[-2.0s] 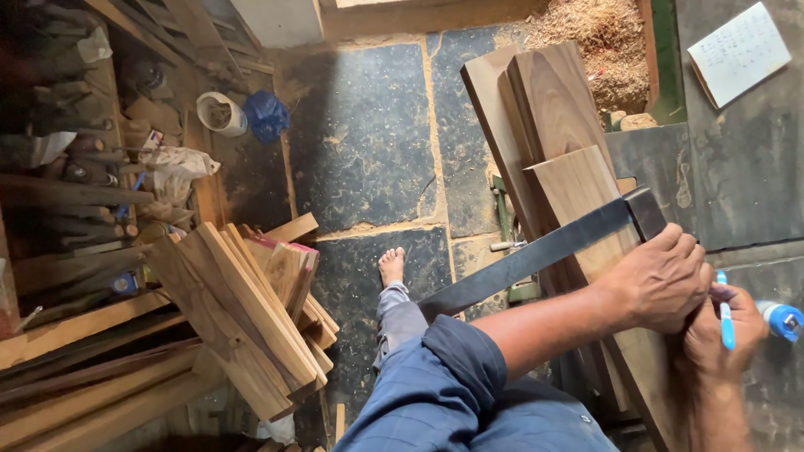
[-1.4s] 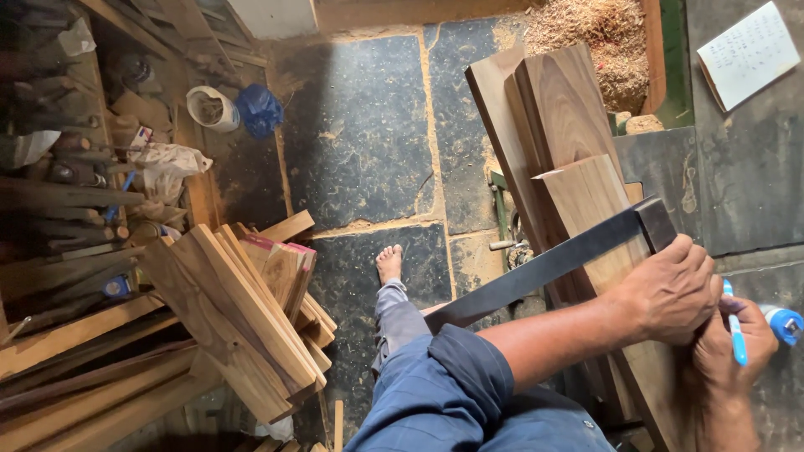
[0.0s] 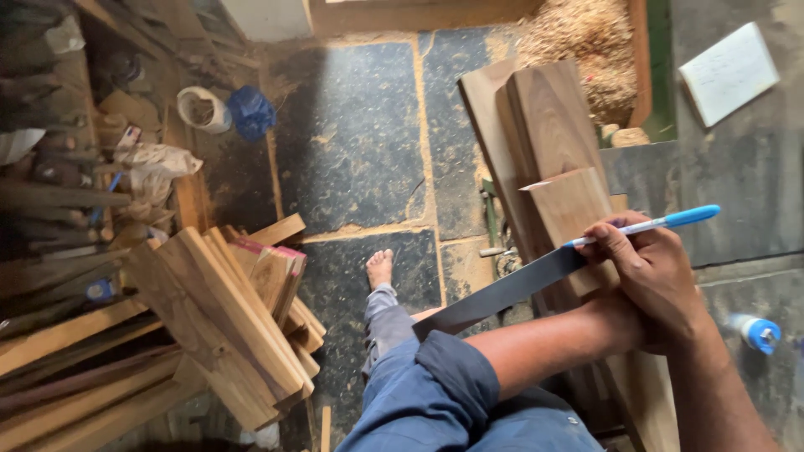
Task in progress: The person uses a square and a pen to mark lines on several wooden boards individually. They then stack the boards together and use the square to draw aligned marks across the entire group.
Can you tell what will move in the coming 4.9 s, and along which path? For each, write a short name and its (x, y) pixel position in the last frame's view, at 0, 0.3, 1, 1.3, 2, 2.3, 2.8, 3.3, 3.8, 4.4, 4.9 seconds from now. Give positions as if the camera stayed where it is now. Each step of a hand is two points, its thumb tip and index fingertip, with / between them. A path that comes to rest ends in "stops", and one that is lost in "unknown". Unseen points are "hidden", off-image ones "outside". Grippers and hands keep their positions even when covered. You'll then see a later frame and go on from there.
metal try square: (534, 276) (524, 291) (634, 353) outside outside outside outside outside outside (671, 450) outside
blue and white pen: (643, 226) (621, 254) outside outside hidden hidden hidden hidden outside outside outside
golden wooden board with dark streak: (609, 314) (609, 314) (609, 314) (609, 314) (710, 439) outside (753, 330) (766, 357) (753, 329) stops
brown wooden board with swirling grain: (555, 136) (555, 136) (555, 136) (555, 136) (555, 136) (555, 136) (555, 136) (555, 136) (615, 332) (748, 417) outside
left hand: (676, 324)/(685, 304) (662, 360)/(658, 318) outside/(739, 423) outside (658, 421)/(754, 424) (771, 379)/outside (741, 305)/(749, 315) (710, 351)/(759, 339) (609, 349)/(714, 341) (730, 433)/(785, 414) (719, 424)/(750, 409)
right hand: (609, 225)/(599, 231) (580, 257)/(583, 253) outside outside outside outside unknown

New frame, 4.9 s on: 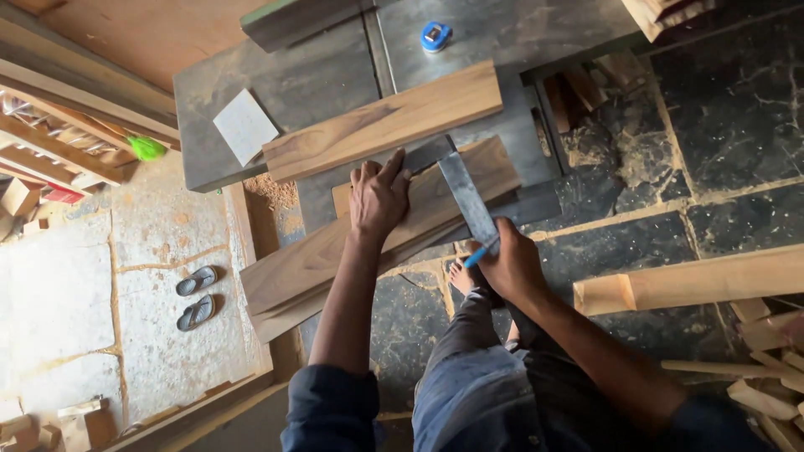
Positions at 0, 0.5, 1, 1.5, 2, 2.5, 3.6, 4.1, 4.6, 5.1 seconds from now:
metal try square: (467, 201) (490, 188) (488, 193) (492, 193) (494, 202) (495, 210) (466, 202) stops
blue and white pen: (481, 251) (519, 246) (547, 251) (570, 205) (508, 141) (483, 104) (533, 278) (536, 284) (541, 286) (547, 225)
brown wooden board with swirling grain: (383, 229) (372, 215) stops
left hand: (412, 175)/(400, 149) (434, 156)/(416, 135) (432, 153)/(415, 134) (432, 153)/(414, 135) (435, 158)/(419, 139) (436, 161)/(420, 141) (410, 165)/(393, 145) stops
right hand: (470, 246)/(490, 231) (508, 236)/(522, 218) (534, 240)/(543, 223) (540, 191)/(531, 180) (489, 145)/(490, 136) (476, 128)/(490, 141) (507, 262)/(506, 242) (510, 268)/(507, 249) (513, 269)/(511, 250) (522, 210)/(515, 202)

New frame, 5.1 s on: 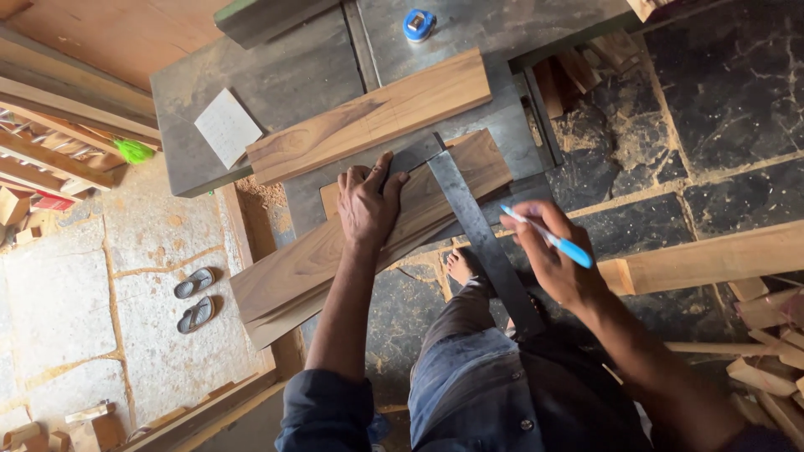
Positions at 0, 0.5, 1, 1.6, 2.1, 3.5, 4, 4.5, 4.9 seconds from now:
metal try square: (467, 213) (467, 214) (466, 215) (456, 214) (460, 214) (458, 215) (417, 221) (291, 275) (391, 296)
blue and white pen: (550, 237) (506, 204) (501, 206) (522, 293) (531, 297) (504, 198) (503, 264) (461, 202) (449, 162)
left hand: (405, 176)/(386, 154) (405, 178)/(388, 156) (404, 180)/(386, 157) (404, 178)/(381, 160) (405, 175)/(382, 157) (396, 176)/(372, 161) (327, 179)/(274, 153) (378, 204)/(336, 186) (437, 218)/(410, 204)
right hand: (523, 221)/(516, 212) (475, 194)/(471, 185) (475, 201)/(473, 193) (496, 279)/(496, 254) (505, 282)/(504, 257) (478, 209)/(485, 210) (483, 259)/(476, 273) (426, 210)/(423, 213) (433, 180)/(427, 174)

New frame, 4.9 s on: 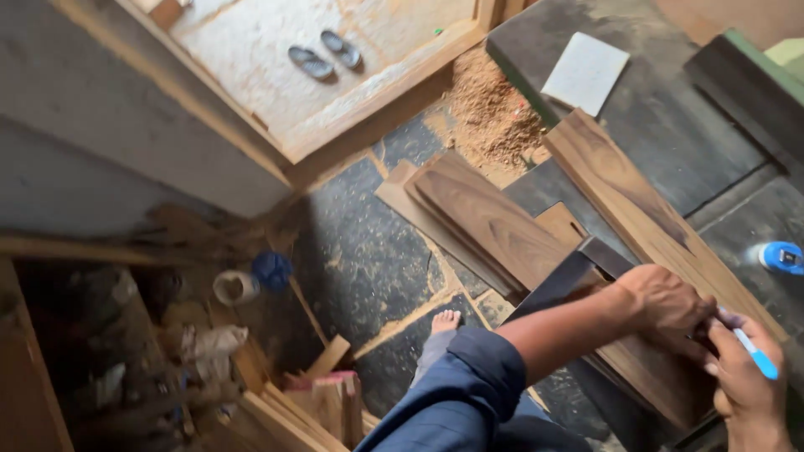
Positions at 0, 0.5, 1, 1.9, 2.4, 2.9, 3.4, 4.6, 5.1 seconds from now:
metal try square: (553, 286) (532, 278) (571, 289) (582, 293) (614, 303) (602, 312) stops
blue and white pen: (747, 345) (712, 344) (775, 366) (792, 371) (680, 254) (650, 227) (679, 220) (738, 240) (694, 252)
left hand: (706, 357)/(693, 310) (655, 337)/(645, 291) (701, 347)/(691, 312) (711, 340)/(701, 311) (761, 347)/(761, 327) (759, 356)/(765, 329) (732, 371)/(735, 325) (734, 373)/(717, 319) (735, 360)/(733, 337)
right hand: (714, 324)/(714, 312) (676, 315)/(684, 319) (729, 339)/(737, 346) (745, 339)/(750, 349) (657, 246)/(646, 251) (606, 235)/(606, 244) (639, 227)/(642, 237) (714, 236)/(715, 248) (648, 248)/(647, 257)

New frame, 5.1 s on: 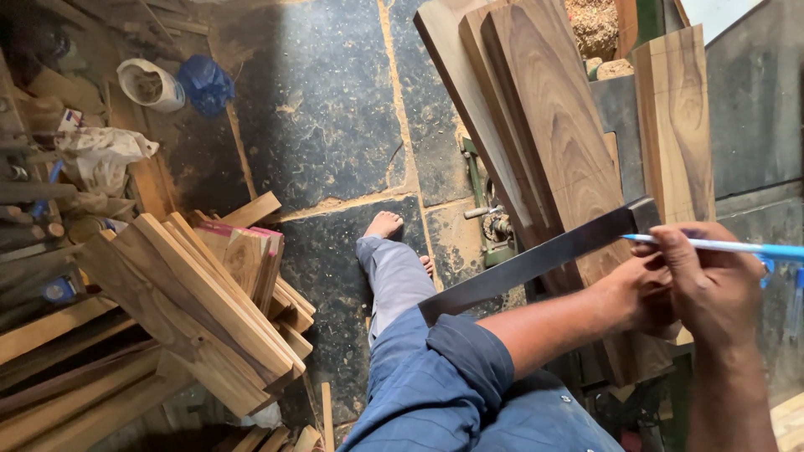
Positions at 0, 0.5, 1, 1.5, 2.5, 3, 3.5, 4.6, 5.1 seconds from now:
metal try square: (559, 251) (563, 258) (558, 262) (550, 260) (555, 256) (550, 260) (546, 260) (531, 224) outside
blue and white pen: (722, 246) (680, 222) (666, 226) (689, 221) (721, 237) (671, 230) (654, 226) (770, 261) (679, 406)
left hand: (668, 322)/(674, 301) (678, 309)/(681, 289) (668, 323)/(672, 299) (659, 331)/(677, 303) (663, 342)/(655, 310) (656, 332)/(645, 311) (583, 339)/(574, 325) (642, 277)/(643, 261) outside
right hand: (671, 229)/(661, 235) (628, 217)/(617, 224) (615, 224)/(606, 227) (632, 217)/(629, 218) (665, 219)/(656, 225) (620, 224)/(609, 228) (603, 226)/(593, 228) (714, 230)/(706, 217) (678, 360)/(679, 327)

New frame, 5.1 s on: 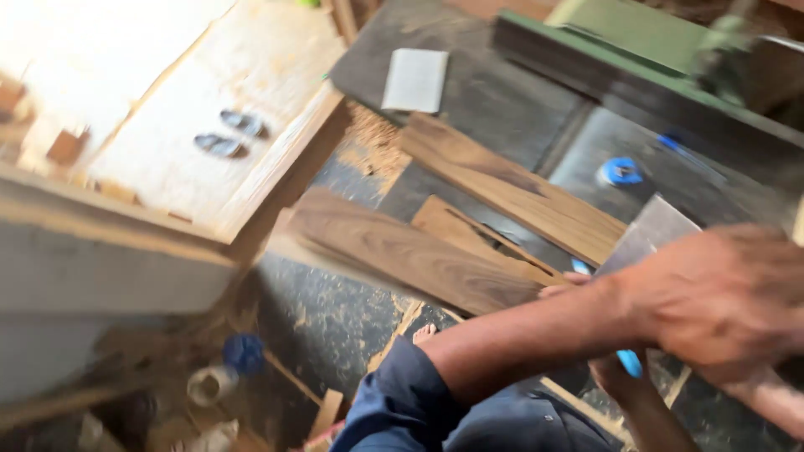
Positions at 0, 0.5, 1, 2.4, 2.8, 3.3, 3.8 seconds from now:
metal try square: (647, 236) (788, 328) outside (517, 263) (490, 267) stops
blue and white pen: (624, 354) (791, 371) (799, 396) (521, 332) (486, 363) (489, 380) (510, 387)
brown wooden board with swirling grain: (433, 266) (476, 280) (482, 57) (542, 262) (535, 248) stops
left hand: (784, 425)/(778, 340) (500, 337)/(545, 264) (554, 128)/(529, 88) (482, 217)/(488, 191) (472, 212)/(473, 184) stops
right hand: (580, 315)/(573, 288) (735, 339)/(744, 354) (749, 355)/(751, 373) (493, 322)/(521, 299) (472, 358)/(494, 324) (475, 372)/(493, 342) (493, 375)/(509, 352)

